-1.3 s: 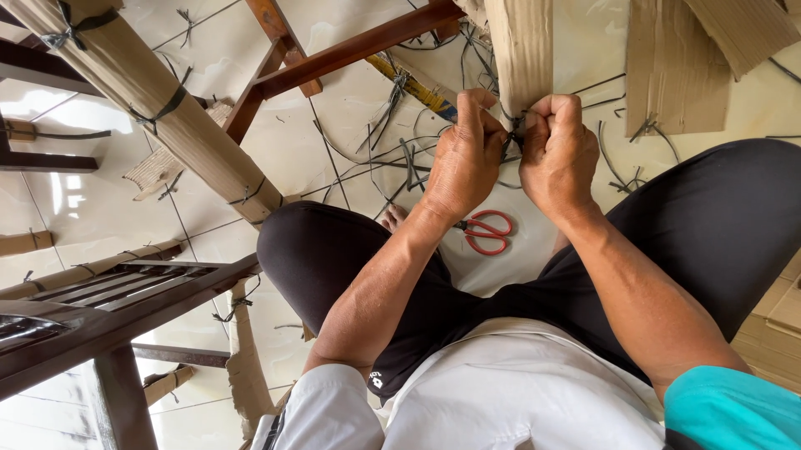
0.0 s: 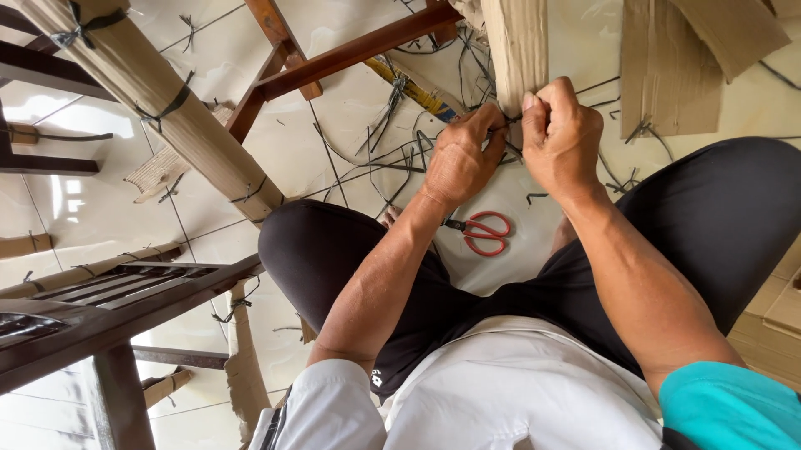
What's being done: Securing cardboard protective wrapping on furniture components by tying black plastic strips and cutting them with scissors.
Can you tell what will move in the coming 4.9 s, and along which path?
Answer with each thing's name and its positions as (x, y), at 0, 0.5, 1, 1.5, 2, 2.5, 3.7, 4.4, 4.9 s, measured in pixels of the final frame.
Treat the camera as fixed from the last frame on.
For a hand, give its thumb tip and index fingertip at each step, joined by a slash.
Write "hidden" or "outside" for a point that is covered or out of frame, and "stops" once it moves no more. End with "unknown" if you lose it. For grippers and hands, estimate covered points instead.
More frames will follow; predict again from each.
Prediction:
red-handled scissors: (474, 230) (467, 230) (469, 226) (506, 257) (584, 211) (547, 178) (593, 151) (574, 181) (574, 181)
black plastic strip: (508, 127) (496, 130) (498, 134) (486, 136) (486, 136) (487, 139) (460, 113) (457, 107) (505, 98)
left hand: (500, 134)/(496, 134) (495, 134)/(494, 115) (510, 142)/(506, 129) (492, 143)/(496, 131) (490, 138)/(490, 142) (493, 144)/(497, 142) (478, 120)/(480, 106) (464, 121)/(470, 107) (464, 103)/(471, 106)
right hand: (535, 96)/(545, 114) (486, 237)/(477, 225) (483, 233)/(472, 210) (525, 274)/(493, 258) (578, 230)/(550, 213) (534, 196)/(528, 179) (590, 172)/(568, 177) (610, 78)/(630, 28) (598, 84)/(572, 118)

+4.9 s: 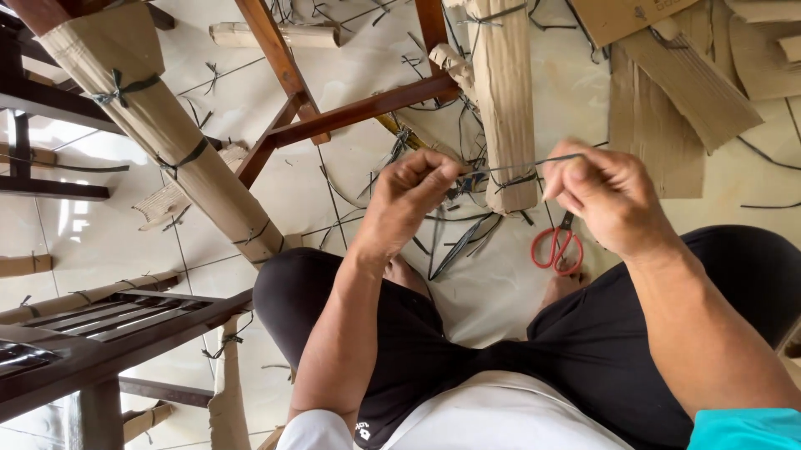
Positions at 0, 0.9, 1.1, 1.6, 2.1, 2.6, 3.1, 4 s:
black plastic strip: (488, 170) (497, 178) (494, 124) (502, 107) (509, 91) (516, 74) (500, 128) (505, 115)
left hand: (451, 172)/(458, 174) (506, 217)/(519, 197) (453, 141)/(474, 162) (463, 77)/(481, 77) (465, 76)/(454, 89) (453, 113)/(462, 133) (490, 104)/(500, 108) (477, 109)/(481, 93)
right hand: (570, 165)/(549, 191) (514, 137)/(506, 173) (545, 97)/(539, 137) (557, 52)/(541, 27) (511, 76)/(501, 81) (570, 72)/(567, 93) (528, 98)/(535, 109) (523, 87)/(520, 74)

